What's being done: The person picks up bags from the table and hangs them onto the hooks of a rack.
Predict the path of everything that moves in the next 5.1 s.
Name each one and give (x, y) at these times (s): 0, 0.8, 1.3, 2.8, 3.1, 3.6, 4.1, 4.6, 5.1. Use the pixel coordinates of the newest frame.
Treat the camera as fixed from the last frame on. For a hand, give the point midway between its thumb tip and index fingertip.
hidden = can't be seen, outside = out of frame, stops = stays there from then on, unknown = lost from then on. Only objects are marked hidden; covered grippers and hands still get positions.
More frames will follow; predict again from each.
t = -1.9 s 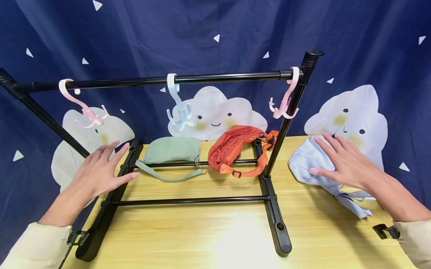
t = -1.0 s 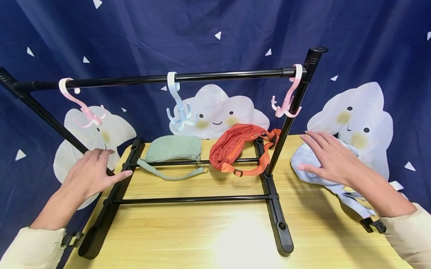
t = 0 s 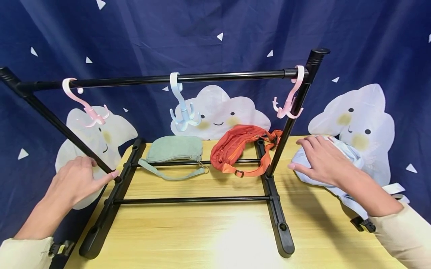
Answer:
black garment rack: (189, 145) (189, 145) (189, 145) (190, 144) (193, 145) (196, 145) (198, 144) stops
left hand: (101, 173) (93, 169) (87, 161) (81, 155) (85, 154) stops
right hand: (294, 153) (284, 154) (283, 154) (282, 151) (286, 151) (286, 151) (290, 153) stops

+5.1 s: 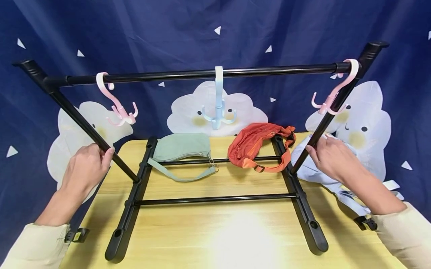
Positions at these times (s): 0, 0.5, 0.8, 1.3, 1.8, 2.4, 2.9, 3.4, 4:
right hand: (316, 150) (315, 148) (315, 149) (315, 150) (315, 148) (317, 150) (318, 151) (329, 154) (364, 160)

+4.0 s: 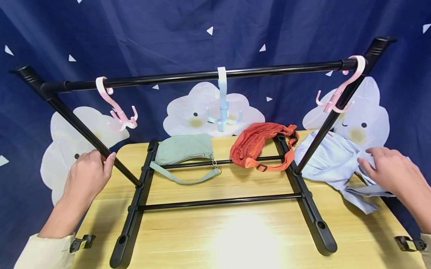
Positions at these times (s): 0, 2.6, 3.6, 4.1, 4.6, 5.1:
light blue waist bag: (327, 159) (329, 159) (332, 159) (336, 160) stops
left hand: (103, 161) (104, 161) (107, 166) (120, 169) (137, 168) (160, 167)
right hand: (369, 157) (397, 200) (386, 180) (390, 172) (386, 166) (382, 162)

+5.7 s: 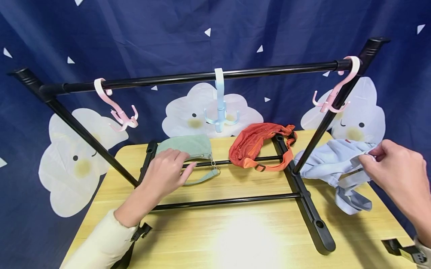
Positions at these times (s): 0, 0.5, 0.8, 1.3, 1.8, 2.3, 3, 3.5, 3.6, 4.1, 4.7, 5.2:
light blue waist bag: (334, 161) (333, 161) (334, 162) (335, 162) (335, 164) (335, 165) (339, 170) (339, 172) (338, 173) (337, 182) (357, 202) (360, 205)
left hand: (189, 162) (212, 162) (230, 166) (260, 176) (282, 176) (304, 175) (334, 182) stops
right hand: (372, 158) (366, 157) (358, 156) (355, 154) (354, 153) (347, 154) (344, 153) (344, 154) (343, 154) (335, 158) (332, 173) (344, 181)

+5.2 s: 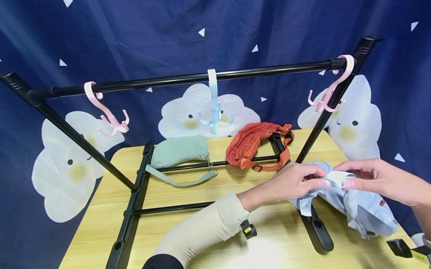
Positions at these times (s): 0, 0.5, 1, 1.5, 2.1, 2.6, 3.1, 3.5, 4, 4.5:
light blue waist bag: (357, 204) (350, 203) (348, 204) (349, 206) (349, 207) (332, 188) (319, 177) (306, 169) (297, 163) (296, 161)
left hand: (328, 183) (323, 178) (322, 174) (328, 165) (333, 153) (329, 139) (327, 122) (323, 110) (319, 101) (316, 96)
right hand: (340, 181) (343, 178) (346, 168) (359, 153) (370, 138) (370, 122) (371, 104) (369, 95) (364, 88) (361, 87)

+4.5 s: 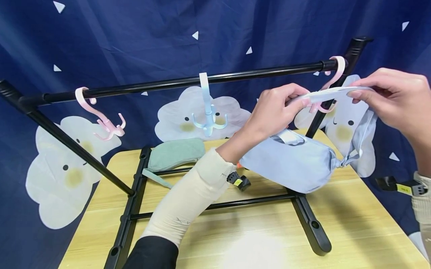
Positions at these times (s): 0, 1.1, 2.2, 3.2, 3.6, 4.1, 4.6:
left hand: (309, 97) (305, 99) (306, 96) (307, 104) (310, 109) (315, 114) (302, 122)
right hand: (353, 88) (347, 95) (341, 107) (342, 111) (345, 108) (352, 109) (359, 121)

